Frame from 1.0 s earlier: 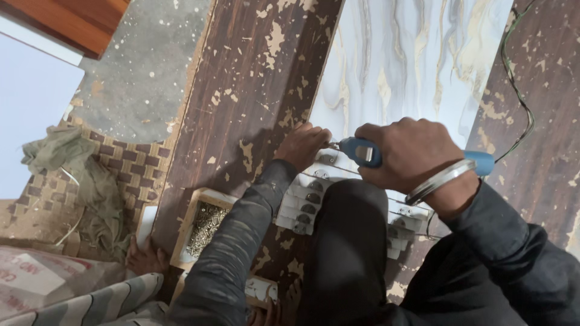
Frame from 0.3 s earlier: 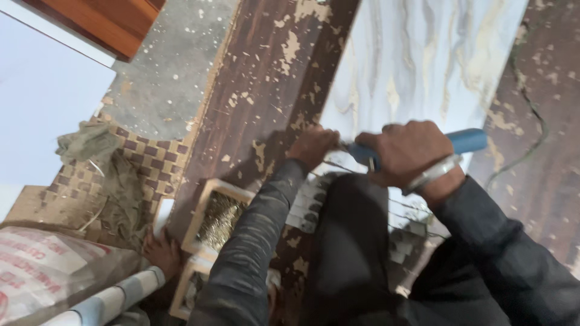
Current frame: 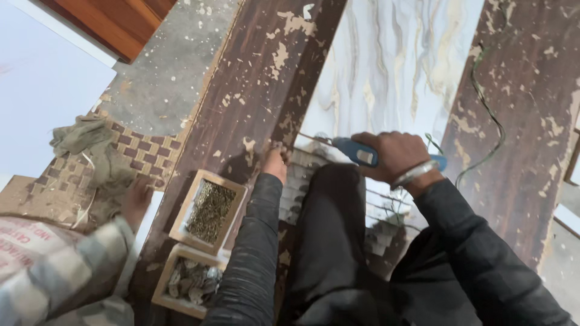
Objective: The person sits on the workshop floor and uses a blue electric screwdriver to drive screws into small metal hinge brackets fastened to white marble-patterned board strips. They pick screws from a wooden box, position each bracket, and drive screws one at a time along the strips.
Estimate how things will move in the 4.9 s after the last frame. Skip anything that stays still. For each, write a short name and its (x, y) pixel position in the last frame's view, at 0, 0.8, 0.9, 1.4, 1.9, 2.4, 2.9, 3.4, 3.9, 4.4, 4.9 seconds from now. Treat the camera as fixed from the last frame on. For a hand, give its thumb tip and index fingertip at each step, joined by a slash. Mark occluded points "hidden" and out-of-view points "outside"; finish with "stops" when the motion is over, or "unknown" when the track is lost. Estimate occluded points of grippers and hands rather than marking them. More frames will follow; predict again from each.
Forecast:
blue electric screwdriver: (376, 154) (371, 166) (370, 166) (373, 166) (366, 140) (366, 142) (367, 143) (368, 143) (367, 143) (371, 141) (376, 140)
left hand: (287, 135)/(290, 133) (306, 132)/(316, 128) (308, 132)/(318, 127) (307, 131)/(312, 133) (327, 116)/(332, 131) (313, 115)/(331, 135) (311, 117)/(331, 135) (312, 119)/(330, 134) (311, 122)/(328, 136) (324, 147)/(315, 129) (328, 149)/(316, 137)
right hand: (360, 166)/(357, 138) (362, 186)/(374, 153) (361, 185)/(372, 153) (363, 182)/(371, 151) (357, 152)/(364, 124) (356, 152)/(363, 127) (357, 152)/(365, 126) (356, 151)/(368, 126) (354, 150)/(364, 128) (347, 147)/(339, 127) (350, 155)/(332, 126)

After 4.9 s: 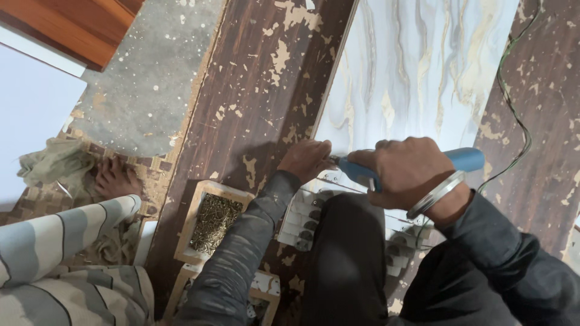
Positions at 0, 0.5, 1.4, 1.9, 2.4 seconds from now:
blue electric screwdriver: (399, 166) (382, 163) (431, 163) stops
left hand: (338, 167)/(325, 153) (333, 157)/(327, 148) (301, 187)/(305, 199) (386, 208)/(368, 218) (385, 205)/(365, 215)
right hand: (372, 193)/(350, 155) (360, 183)/(351, 163) (478, 226)/(510, 192) unknown

